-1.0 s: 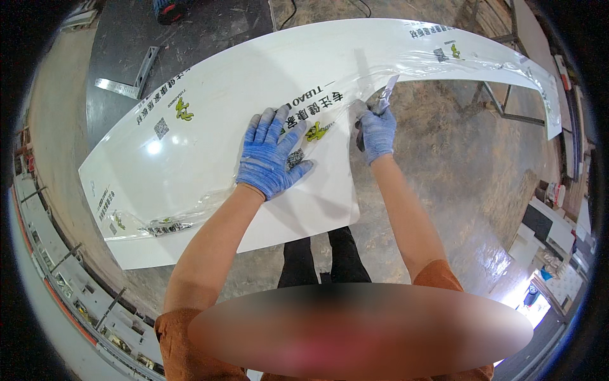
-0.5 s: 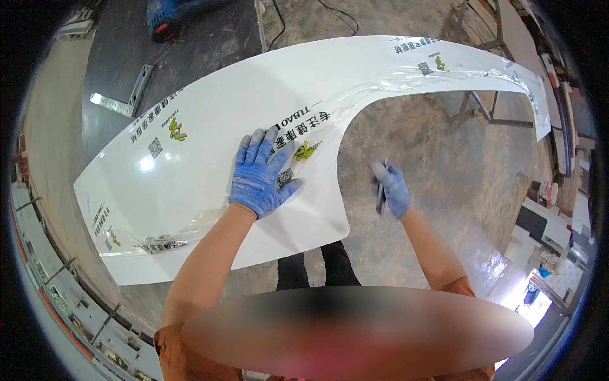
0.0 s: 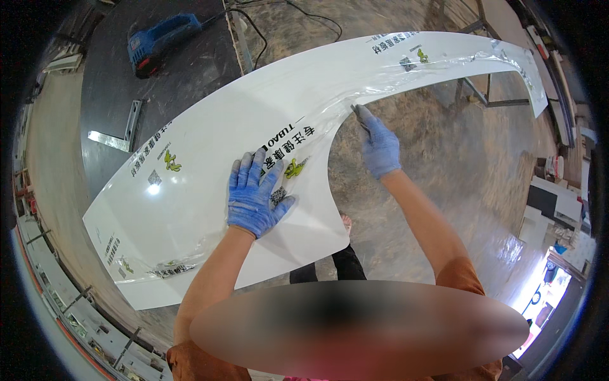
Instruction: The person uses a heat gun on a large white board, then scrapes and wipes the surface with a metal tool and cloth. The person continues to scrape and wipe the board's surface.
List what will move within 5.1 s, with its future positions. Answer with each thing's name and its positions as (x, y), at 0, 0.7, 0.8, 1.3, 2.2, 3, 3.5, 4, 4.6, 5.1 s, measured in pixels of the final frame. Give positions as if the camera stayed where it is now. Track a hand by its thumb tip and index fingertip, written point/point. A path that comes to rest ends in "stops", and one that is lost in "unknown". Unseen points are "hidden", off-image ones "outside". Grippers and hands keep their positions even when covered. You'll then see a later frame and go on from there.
metal scraper blade: hidden hidden hidden (396, 195) (396, 213) hidden hidden hidden hidden hidden
small grey cloth: (356, 109) (336, 117) (323, 162) (337, 217) (344, 239) (317, 189) (356, 132) (314, 173) (342, 127) (348, 105)
right hand: (365, 131)/(361, 112) (354, 140)/(334, 119) (348, 175)/(320, 166) (360, 213)/(335, 215) (360, 233)/(337, 234) (339, 198)/(318, 193) (356, 151)/(355, 129) (331, 179)/(312, 164) (353, 157)/(337, 134) (357, 139)/(345, 111)

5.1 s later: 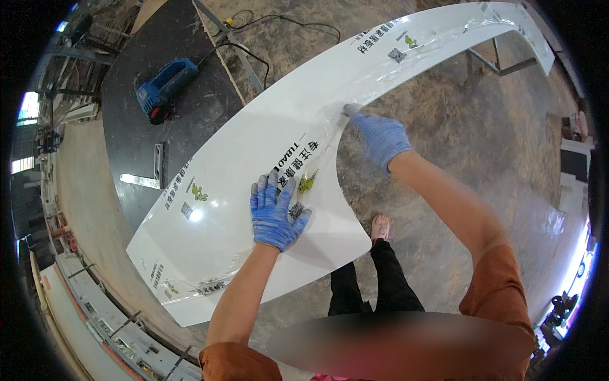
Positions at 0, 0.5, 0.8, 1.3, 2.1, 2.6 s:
small grey cloth: (348, 111) (326, 178) (335, 176) (374, 261) (372, 236) (370, 248)
left hand: (305, 212)/(291, 178) (307, 212)/(292, 178) (307, 211)/(292, 177) (306, 209)/(291, 176) (305, 203)/(292, 171) (303, 197)/(289, 167)
right hand: (364, 142)/(347, 117) (359, 171)/(327, 154) (368, 178)/(335, 168) (379, 234)/(354, 236) (377, 253)/(374, 233) (365, 264)/(367, 243)

